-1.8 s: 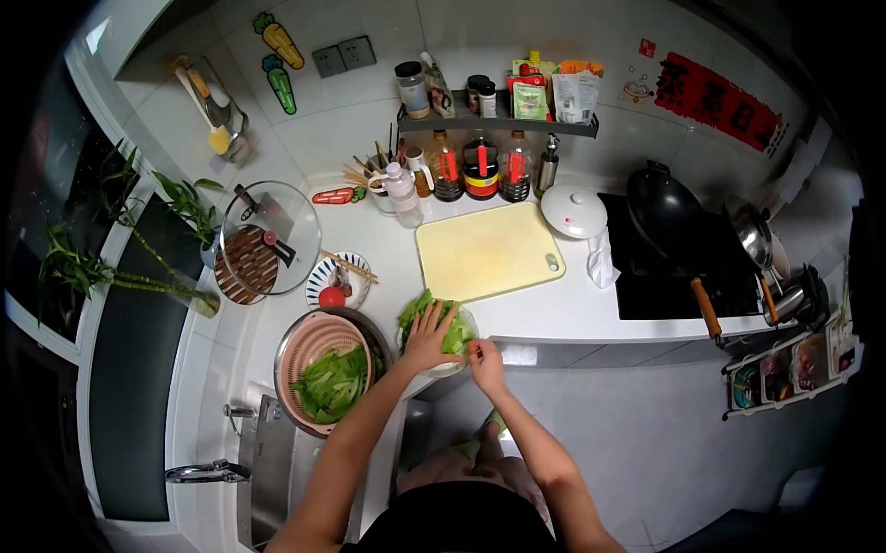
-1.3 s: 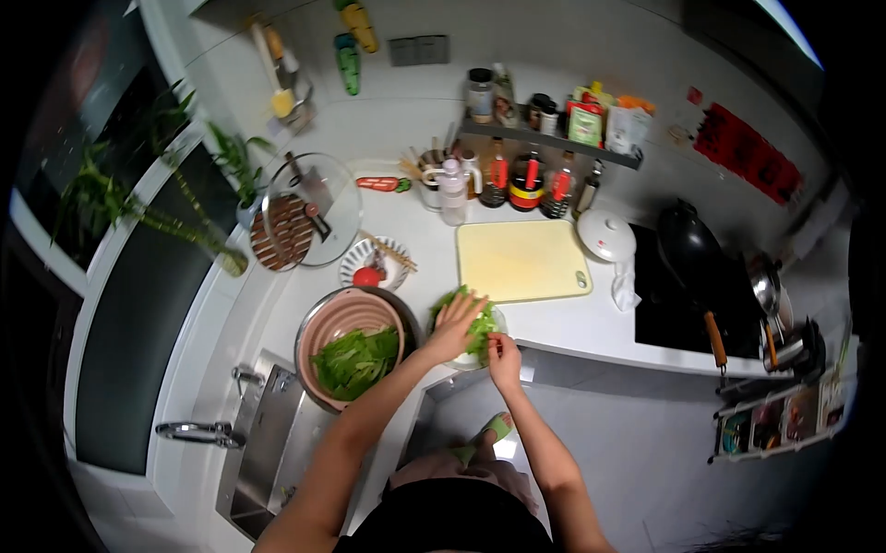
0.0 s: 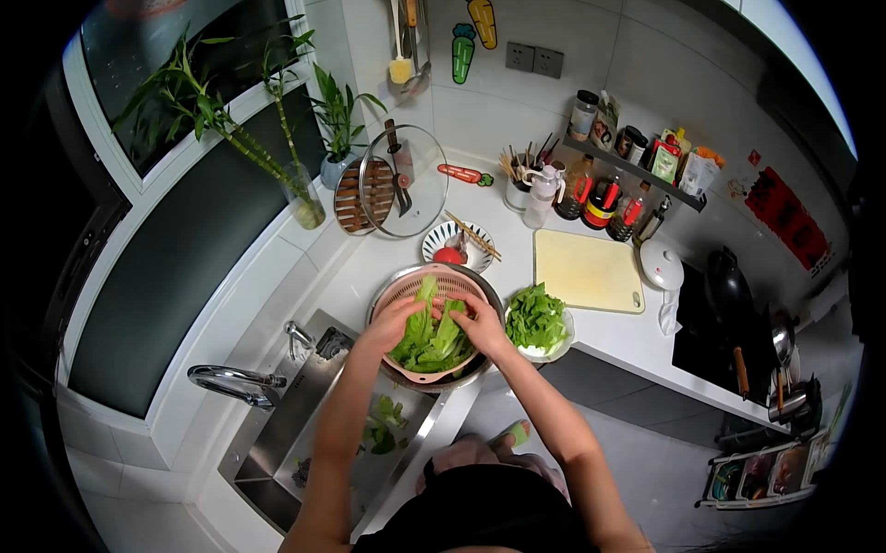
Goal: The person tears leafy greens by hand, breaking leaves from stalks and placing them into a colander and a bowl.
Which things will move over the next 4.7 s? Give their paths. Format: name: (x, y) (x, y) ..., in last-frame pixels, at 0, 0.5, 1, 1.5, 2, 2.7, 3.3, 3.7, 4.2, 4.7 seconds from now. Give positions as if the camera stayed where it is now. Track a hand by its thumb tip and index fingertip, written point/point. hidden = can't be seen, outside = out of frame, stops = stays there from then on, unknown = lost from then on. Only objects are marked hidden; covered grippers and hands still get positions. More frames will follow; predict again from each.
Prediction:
green lettuce leaf: (422, 307) (435, 294) (429, 307) (442, 316) (440, 317) (448, 314) (445, 312) (436, 309) (439, 316) (432, 324)
left hand: (425, 302)/(438, 301) (424, 303)/(423, 302) (410, 290)/(434, 292) (428, 299)/(435, 297) (437, 288)/(441, 290) (437, 312)/(436, 309) (425, 296)/(432, 280) (428, 301)/(435, 288) (371, 304)/(372, 300) (401, 325)/(399, 321)
right hand: (451, 315)/(450, 298) (466, 290)/(473, 288) (464, 315)/(466, 308) (460, 300)/(463, 303) (444, 312)/(448, 312) (460, 299)/(456, 304) (478, 294)/(469, 293) (448, 304)/(449, 301) (445, 310)/(448, 313) (452, 310)/(445, 308)

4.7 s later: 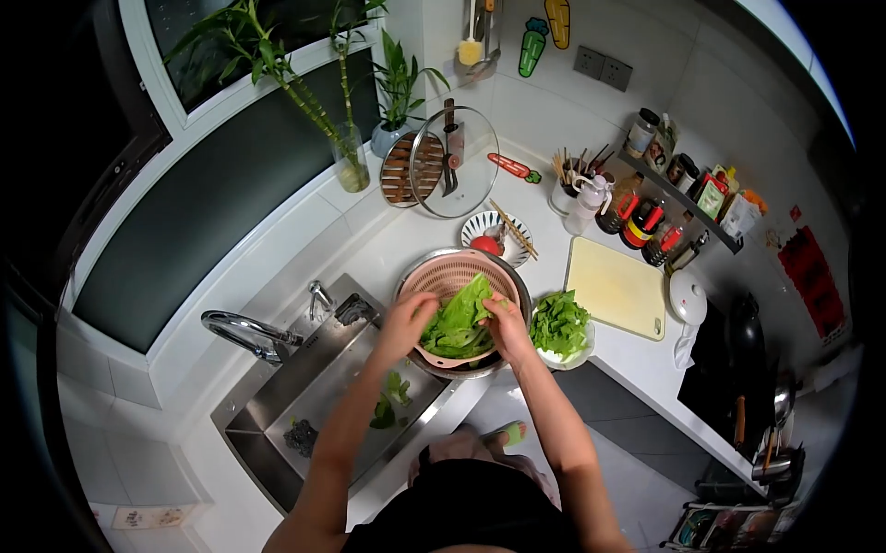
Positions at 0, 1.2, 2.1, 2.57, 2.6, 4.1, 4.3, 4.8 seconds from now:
green lettuce leaf: (464, 310) (483, 315) (473, 314) (470, 316) (470, 316) (477, 313) (470, 301) (482, 308)
left hand: (434, 305)/(432, 301) (478, 304)/(474, 301) (476, 297)/(478, 291) (465, 290)/(475, 296) (466, 289)/(475, 296) (475, 300)/(478, 304) (460, 284)/(468, 290) (433, 266)/(440, 271)
right hand: (487, 299)/(480, 296) (495, 298)/(498, 296) (485, 303)/(486, 303) (488, 301)/(487, 292) (487, 302)/(486, 291) (501, 304)/(498, 305) (494, 302)/(491, 304) (498, 312)/(496, 313)

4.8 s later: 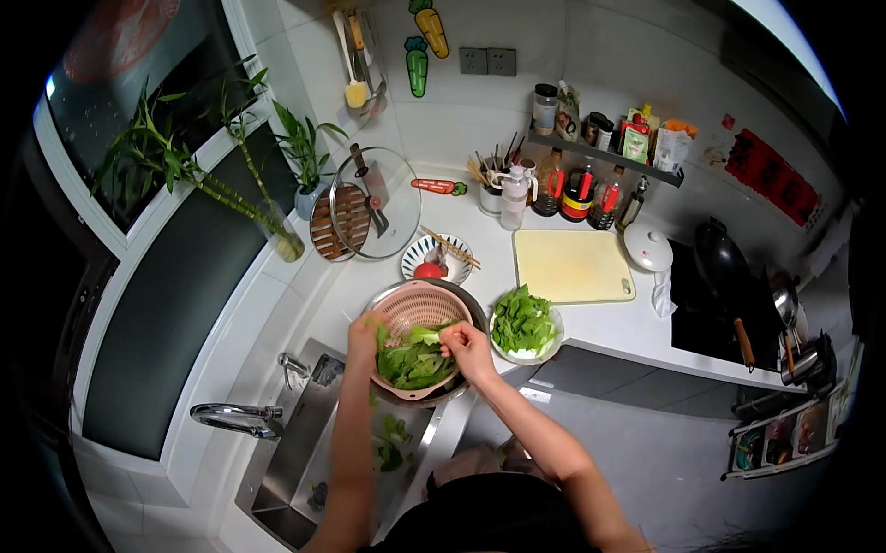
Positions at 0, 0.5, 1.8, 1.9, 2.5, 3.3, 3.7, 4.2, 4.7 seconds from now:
large lettuce leaf with white stalk: hidden hidden hidden hidden hidden hidden hidden (432, 292) (433, 316)
left hand: (371, 310)/(380, 313) (435, 334)/(440, 339) (566, 330)/(575, 296) (562, 318)/(563, 303) (486, 340)/(488, 332) (383, 329)/(386, 322) (393, 344)/(390, 339) (418, 320)/(413, 300) (395, 312)/(401, 306)
right hand: (443, 334)/(442, 335) (445, 336)/(445, 337) (571, 333)/(571, 325) (571, 333)/(571, 323) (513, 332)/(511, 323) (456, 363)/(455, 358) (456, 351)/(455, 348) (428, 295)/(431, 286) (448, 294)/(445, 291)

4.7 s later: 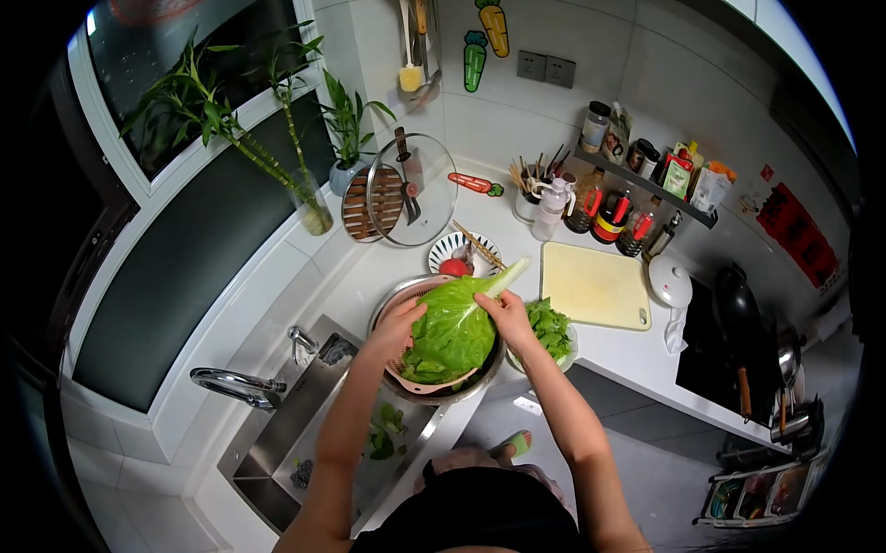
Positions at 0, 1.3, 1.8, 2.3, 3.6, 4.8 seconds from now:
large lettuce leaf with white stalk: (458, 315) (462, 320) (458, 328) (470, 329) (485, 320) (464, 314)
left hand: (421, 305)/(427, 299) (438, 300)/(440, 291) (455, 304)/(454, 303) (409, 284)/(413, 282) (381, 298)/(390, 298) (429, 313)/(441, 317)
right hand: (479, 297)/(476, 293) (480, 307)/(475, 303) (467, 316)/(460, 313) (475, 319)/(474, 320) (500, 301)/(495, 310) (482, 302)/(477, 306)

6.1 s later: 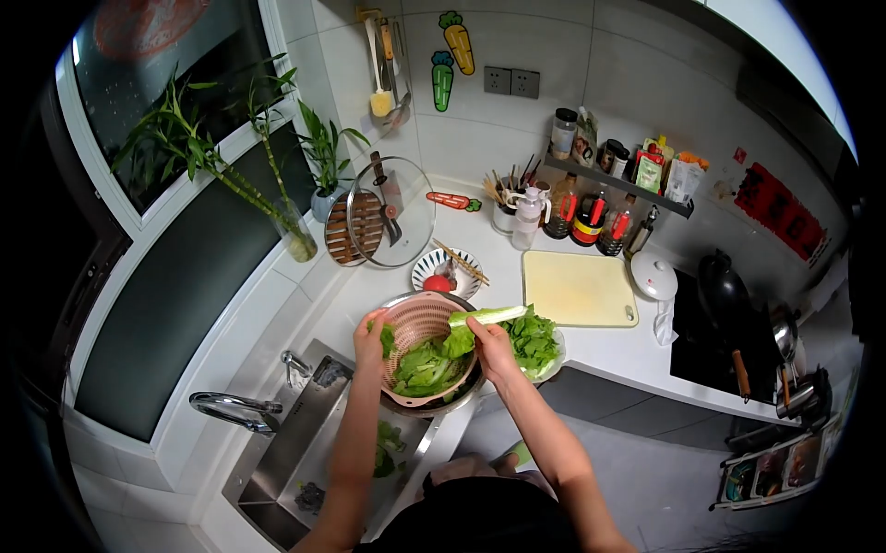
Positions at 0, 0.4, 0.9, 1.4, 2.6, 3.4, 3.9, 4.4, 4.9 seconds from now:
large lettuce leaf with white stalk: (468, 326) (449, 331) (447, 337) (461, 335) hidden hidden hidden hidden hidden
left hand: (379, 312)/(386, 314) (442, 347)/(446, 346) (413, 331)/(416, 330) (404, 320)/(410, 314) (416, 324)/(420, 324) (549, 339)/(561, 323) (547, 338)/(556, 304) (523, 310)/(530, 303) (430, 359)/(415, 345)
right hand: (469, 319)/(466, 325) (475, 313)/(470, 318) (466, 325)/(469, 329) (473, 328)/(469, 333) (420, 398)/(414, 390) (556, 376)/(547, 376) (563, 366)/(557, 362) (547, 345)/(544, 338) (468, 355)/(465, 353)

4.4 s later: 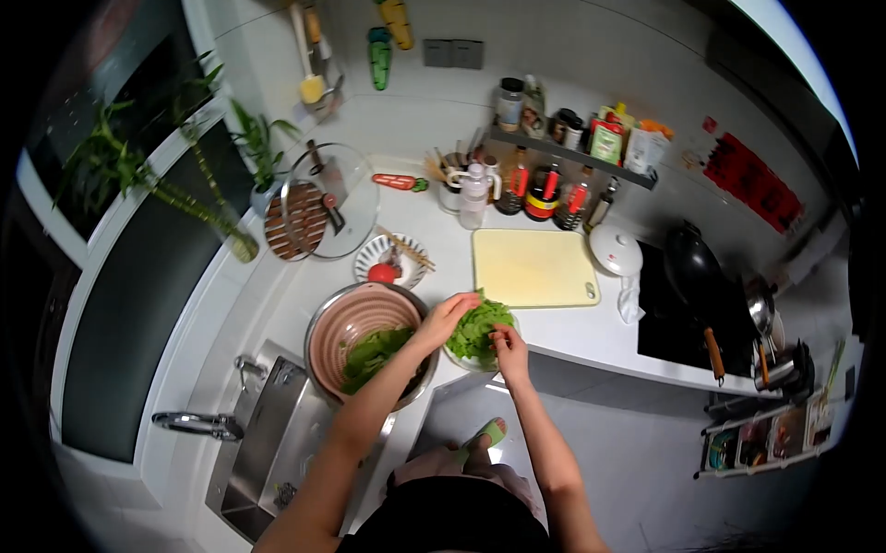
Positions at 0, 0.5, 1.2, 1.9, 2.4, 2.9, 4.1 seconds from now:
narrow lettuce leaf with long stalk: hidden hidden (356, 319) (371, 313) (376, 336) (385, 330) (401, 312)
small lettuce leaf: hidden hidden hidden (357, 336) (348, 327) (357, 315) (354, 316)
left hand: (465, 301)/(473, 292) (377, 355)/(361, 341) (350, 325)/(351, 321) (368, 322)/(369, 321) (351, 320)/(355, 314) (364, 334)/(362, 332) (353, 336)/(354, 343)
right hand: (497, 334)/(494, 327) (409, 352)/(407, 349) (407, 361)/(407, 359) (377, 330)/(382, 314) (383, 335)/(386, 328) (392, 329)/(387, 319) (429, 294)/(429, 292)

